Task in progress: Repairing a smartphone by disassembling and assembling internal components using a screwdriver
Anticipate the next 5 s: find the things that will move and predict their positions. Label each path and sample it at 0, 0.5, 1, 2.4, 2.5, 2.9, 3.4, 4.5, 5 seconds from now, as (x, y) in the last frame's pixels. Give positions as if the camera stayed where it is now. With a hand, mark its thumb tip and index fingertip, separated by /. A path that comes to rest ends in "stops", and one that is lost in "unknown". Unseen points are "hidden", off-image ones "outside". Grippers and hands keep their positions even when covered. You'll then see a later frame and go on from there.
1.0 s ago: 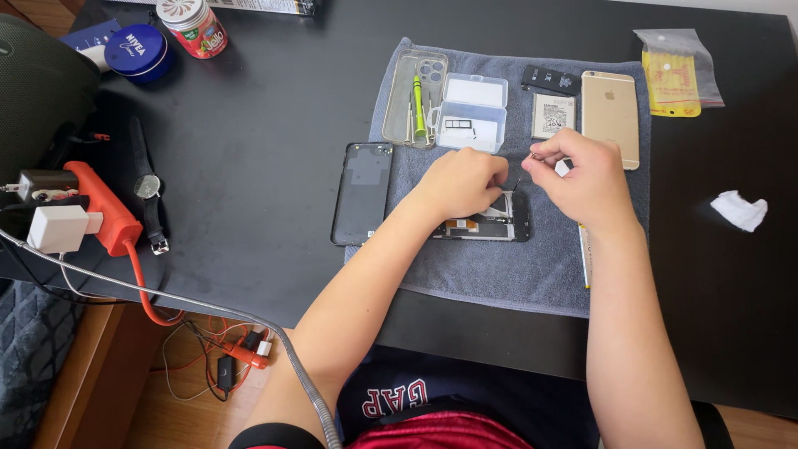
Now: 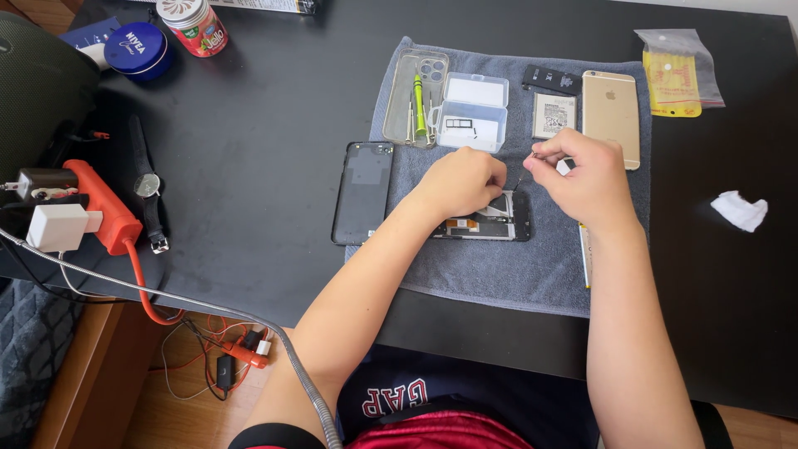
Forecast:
small silver precision screwdriver: (525, 170) (525, 170) (523, 171) (523, 170) (524, 170) (524, 170) (525, 170) (538, 201) (538, 201)
left hand: (495, 189)/(498, 190) (496, 189)/(497, 190) (496, 189)/(497, 191) (496, 189)/(497, 190) (496, 189)/(497, 191) (496, 189)/(497, 191) (496, 189)/(499, 190) (493, 179)/(495, 178) (483, 129)/(477, 134)
right hand: (532, 158)/(533, 151) (533, 161)/(536, 152) (526, 163)/(532, 153) (528, 162)/(532, 155) (530, 158)/(535, 152) (529, 162)/(534, 156) (532, 158)/(540, 150) (547, 160)/(545, 160) (527, 193)/(527, 165)

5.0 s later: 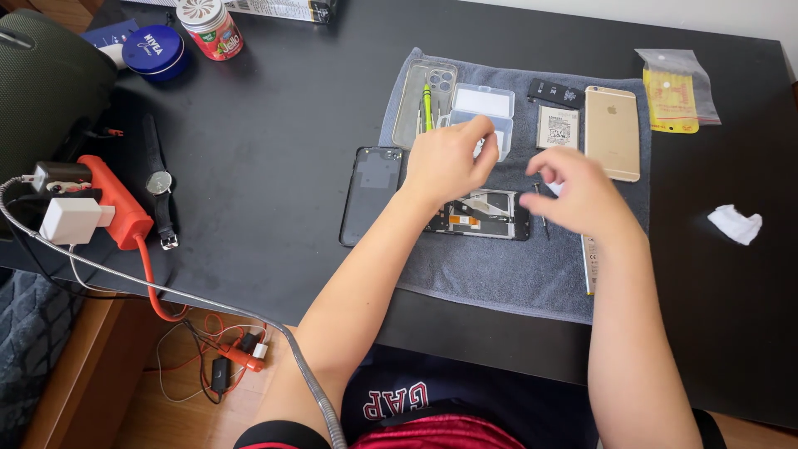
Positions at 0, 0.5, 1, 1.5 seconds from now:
left hand: (492, 139)/(486, 143) (471, 125)/(474, 123) (444, 129)/(453, 137) (464, 119)/(455, 114)
right hand: (531, 202)/(533, 174) (544, 190)/(536, 171) (597, 154)/(579, 177) (602, 168)/(586, 166)

